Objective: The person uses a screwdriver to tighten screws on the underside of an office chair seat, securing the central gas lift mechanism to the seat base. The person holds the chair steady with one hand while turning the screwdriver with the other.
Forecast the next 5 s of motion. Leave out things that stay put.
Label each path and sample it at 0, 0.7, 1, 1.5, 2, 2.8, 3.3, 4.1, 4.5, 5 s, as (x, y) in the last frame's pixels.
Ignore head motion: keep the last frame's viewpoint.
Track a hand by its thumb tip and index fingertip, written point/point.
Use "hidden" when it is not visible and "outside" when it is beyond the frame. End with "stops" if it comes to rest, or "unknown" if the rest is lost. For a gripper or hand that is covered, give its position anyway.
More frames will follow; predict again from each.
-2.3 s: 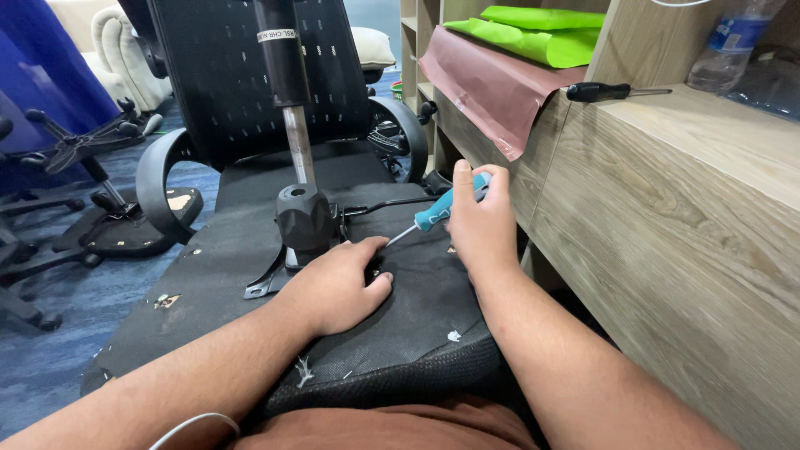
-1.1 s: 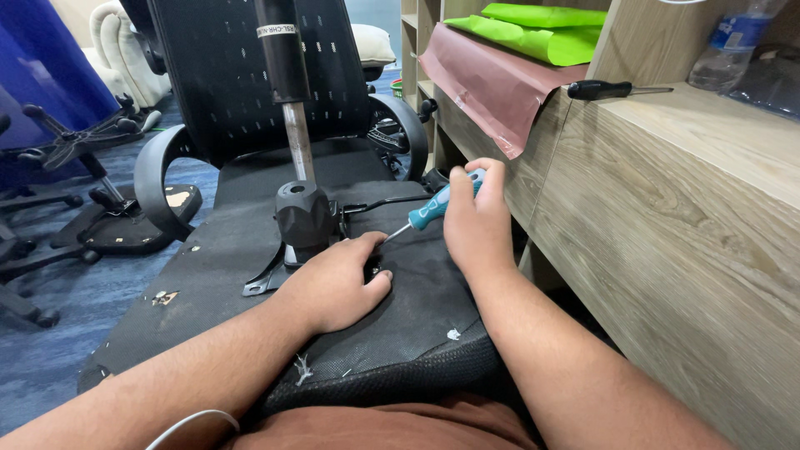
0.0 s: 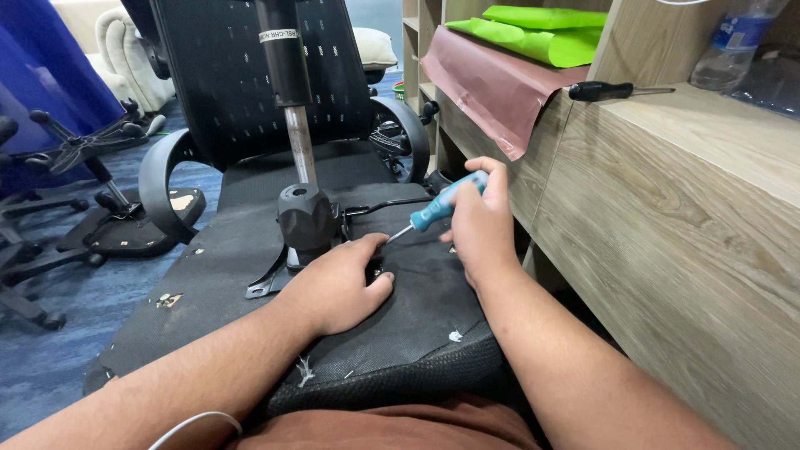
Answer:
right hand: (463, 183)/(466, 162) (444, 169)/(460, 170) (456, 173)/(458, 176) (451, 152)/(456, 163) (455, 162)/(467, 173) (454, 165)/(465, 175) (462, 167)/(468, 184) (454, 182)/(466, 180) (460, 180)/(465, 173) (466, 179)/(465, 181)

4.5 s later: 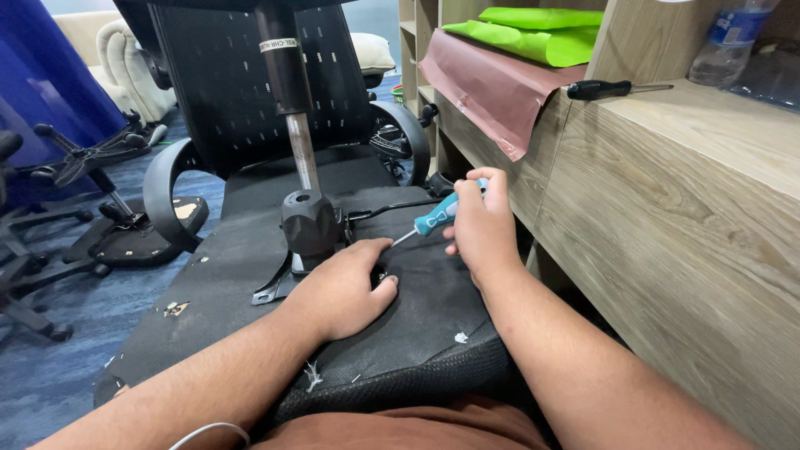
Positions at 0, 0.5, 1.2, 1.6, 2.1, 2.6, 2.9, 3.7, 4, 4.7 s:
right hand: (460, 184)/(465, 178) (466, 183)/(465, 185) (457, 175)/(462, 174) (456, 172)/(463, 181) (462, 164)/(467, 181) (449, 172)/(463, 182) (462, 180)/(466, 188) (461, 188)/(466, 171) (455, 175)/(460, 174) (463, 178)/(468, 191)

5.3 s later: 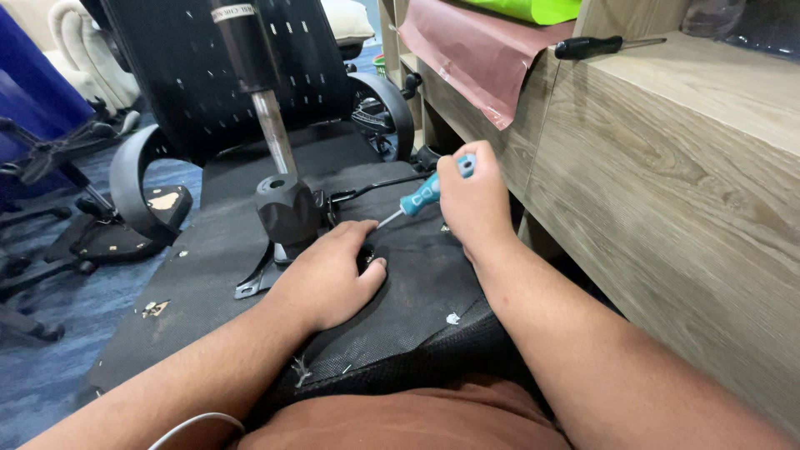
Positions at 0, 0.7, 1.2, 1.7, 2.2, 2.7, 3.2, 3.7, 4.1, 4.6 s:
right hand: (442, 151)/(450, 154) (448, 153)/(452, 164) (436, 141)/(449, 153) (437, 151)/(452, 149) (430, 150)/(449, 147) (452, 154)/(456, 147) (457, 157)/(454, 153) (449, 161)/(453, 166) (448, 168)/(455, 139) (454, 168)/(457, 146)

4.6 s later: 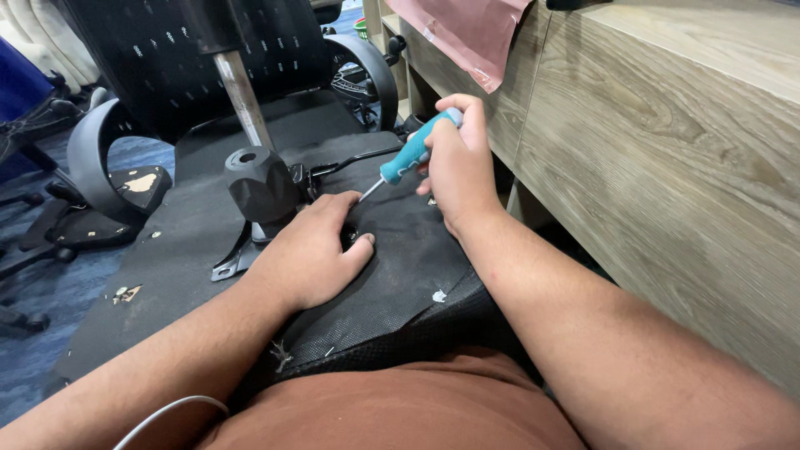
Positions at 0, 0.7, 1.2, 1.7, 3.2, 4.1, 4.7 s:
right hand: (436, 133)/(439, 110) (436, 114)/(438, 132) (426, 105)/(436, 123) (420, 114)/(433, 117) (417, 113)/(435, 117) (423, 120)/(433, 110) (435, 123)/(430, 111)

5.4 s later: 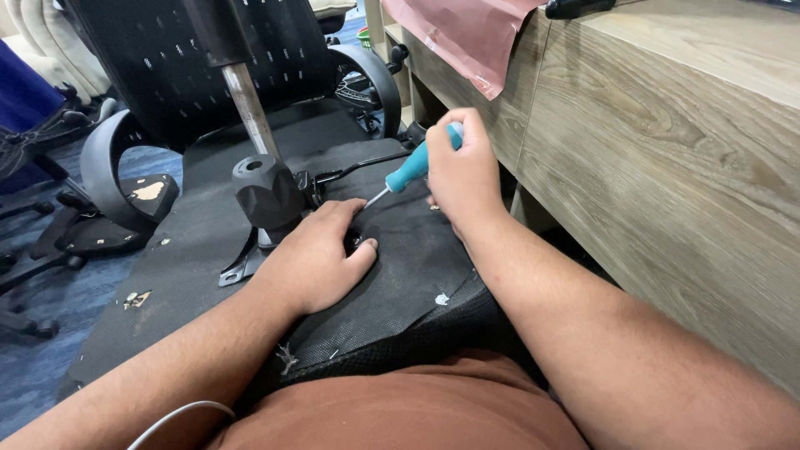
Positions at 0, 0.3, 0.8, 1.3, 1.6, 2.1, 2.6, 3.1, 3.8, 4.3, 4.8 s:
right hand: (431, 127)/(436, 129) (423, 111)/(434, 125) (431, 130)/(441, 127) (438, 141)/(438, 124) (421, 112)/(433, 130) (432, 125)/(434, 131) (437, 140)/(436, 122) (439, 135)/(435, 127) (423, 119)/(434, 116) (429, 114)/(438, 131) (425, 131)/(434, 130)

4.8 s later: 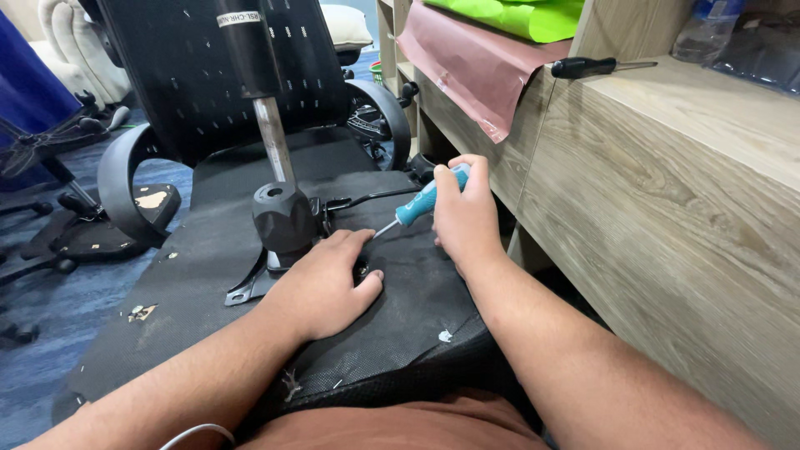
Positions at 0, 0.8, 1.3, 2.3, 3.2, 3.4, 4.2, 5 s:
teal-handled screwdriver: (418, 206) (434, 153) hidden hidden hidden hidden (386, 182) (387, 186)
left hand: (377, 277)/(369, 232) (491, 329)/(484, 186) (599, 271)/(612, 112) (639, 228)/(654, 96) (620, 280)/(644, 125) (565, 289)/(552, 110) (376, 272)/(355, 210) (378, 276)/(360, 224)
right hand: (440, 170)/(448, 170) (416, 154)/(433, 147) (450, 218)/(462, 213) (479, 267)/(485, 262) (421, 189)/(429, 182) (415, 174)/(423, 166) (397, 143)/(396, 129) (395, 156)/(398, 133)

